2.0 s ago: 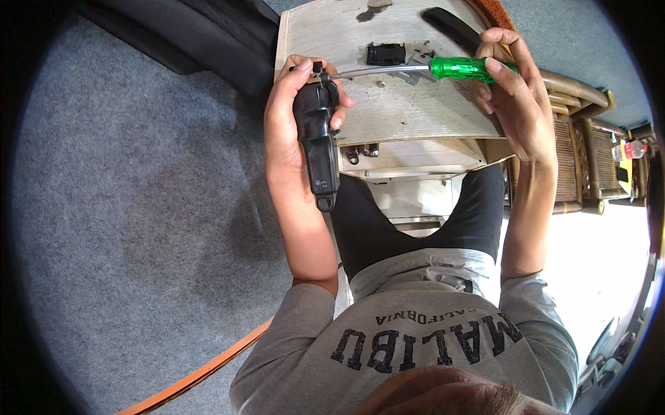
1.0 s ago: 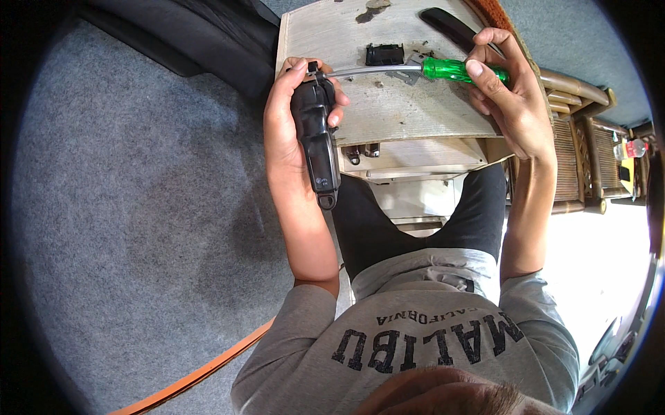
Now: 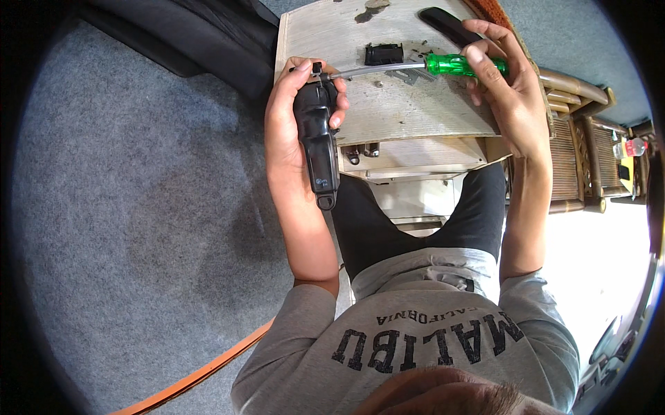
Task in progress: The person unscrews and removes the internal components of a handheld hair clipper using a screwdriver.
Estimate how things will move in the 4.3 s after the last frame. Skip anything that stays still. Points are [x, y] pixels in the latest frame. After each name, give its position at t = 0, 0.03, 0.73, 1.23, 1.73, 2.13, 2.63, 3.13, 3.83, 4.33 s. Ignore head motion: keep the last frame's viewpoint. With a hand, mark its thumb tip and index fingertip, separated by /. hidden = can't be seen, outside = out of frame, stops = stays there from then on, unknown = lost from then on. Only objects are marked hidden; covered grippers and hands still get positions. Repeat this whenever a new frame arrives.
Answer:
right hand: [470, 49]/[464, 30] [470, 49]/[462, 32] [473, 48]/[461, 34] [478, 45]/[461, 34] [484, 45]/[465, 31] [467, 51]/[462, 44] [468, 56]/[466, 35] [469, 56]/[465, 29] [467, 52]/[458, 40] [470, 53]/[462, 33]

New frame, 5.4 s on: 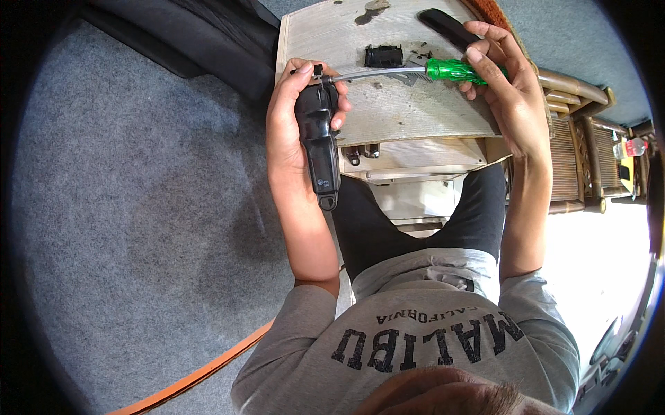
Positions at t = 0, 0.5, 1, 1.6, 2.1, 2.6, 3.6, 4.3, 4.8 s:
right hand: [472, 54]/[464, 29] [479, 51]/[460, 41] [476, 50]/[471, 39] [479, 49]/[469, 47] [477, 51]/[466, 31] [478, 52]/[470, 30] [473, 59]/[466, 32] [475, 53]/[470, 28] [490, 57]/[475, 34]

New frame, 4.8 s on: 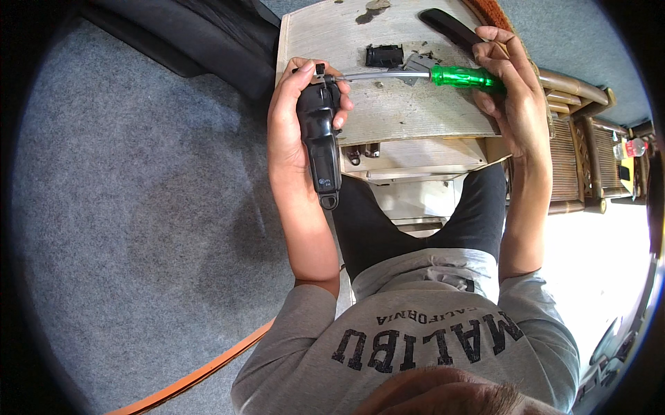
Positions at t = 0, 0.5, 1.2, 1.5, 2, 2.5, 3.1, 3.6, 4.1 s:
right hand: [491, 57]/[476, 34] [469, 61]/[467, 31] [477, 49]/[468, 33] [480, 52]/[470, 29] [475, 55]/[471, 28] [474, 55]/[470, 28] [488, 57]/[478, 28] [486, 41]/[463, 51] [491, 47]/[475, 36]

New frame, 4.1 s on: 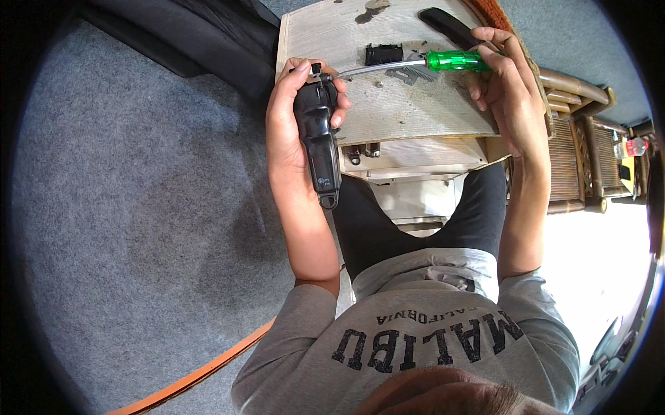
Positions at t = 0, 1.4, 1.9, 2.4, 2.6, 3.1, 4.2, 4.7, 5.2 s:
right hand: [490, 46]/[475, 35] [497, 38]/[473, 31] [485, 53]/[469, 36] [465, 62]/[467, 31] [467, 62]/[467, 30] [483, 54]/[476, 27] [471, 54]/[464, 39] [477, 57]/[466, 37] [486, 54]/[477, 26]

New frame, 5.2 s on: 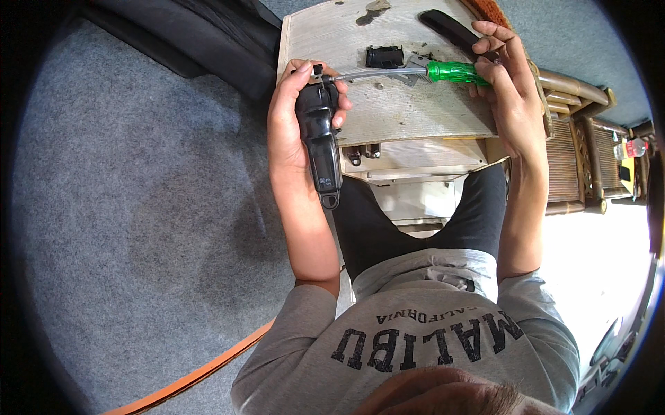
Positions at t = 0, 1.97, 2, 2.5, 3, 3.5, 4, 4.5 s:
green-handled screwdriver: [433, 72] [450, 30] [454, 23] [376, 64] [381, 64] [374, 72] stops
black clipper lever with screw: [334, 92] [329, 92] [331, 90] [345, 90] [348, 95] [347, 98] [349, 100] [351, 102]
left hand: [303, 65]/[319, 69] [300, 64]/[317, 69] [301, 64]/[318, 69] [317, 60]/[331, 71] [320, 64]/[331, 71] [323, 68]/[334, 73] stops
right hand: [484, 56]/[476, 27] [486, 42]/[468, 39] [492, 40]/[469, 31] [362, 77]/[367, 68] [355, 83]/[360, 76] [358, 92]/[364, 83] [362, 93]/[369, 88] [363, 96]/[363, 86]

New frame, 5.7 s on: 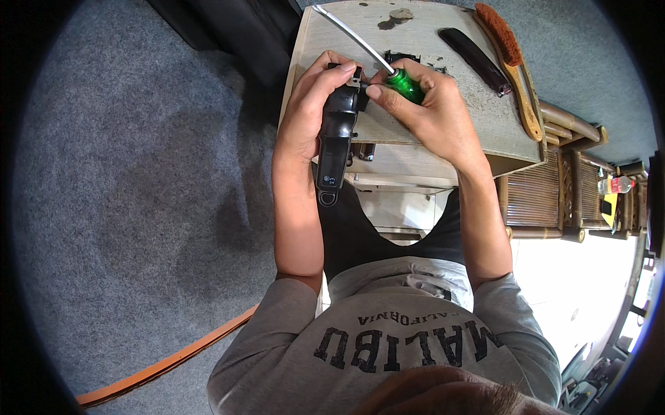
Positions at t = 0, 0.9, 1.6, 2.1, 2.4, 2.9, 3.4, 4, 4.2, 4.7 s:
green-handled screwdriver: [390, 71] [388, 71] [384, 71] [427, 46] [470, 40] [427, 65] [408, 76] [376, 89] [373, 90] [371, 94]
black clipper lever with screw: [363, 99] [364, 98] [369, 99] [395, 70] [442, 63] [419, 93] hidden hidden hidden hidden
left hand: [346, 65]/[355, 71] [348, 67]/[354, 73] [348, 65]/[355, 71] [343, 59]/[352, 70] [347, 59]/[356, 70] [345, 60]/[353, 72] [342, 59]/[355, 71] [333, 56]/[364, 69] [339, 56]/[363, 73] [343, 58]/[365, 76]
right hand: [372, 94]/[378, 89] [373, 94]/[380, 89] [380, 99]/[387, 93] [406, 68]/[406, 71] [454, 57]/[452, 60] [424, 86]/[436, 80] [383, 90]/[395, 77] [356, 103]/[372, 82] [357, 104]/[371, 84] [360, 107]/[373, 90]

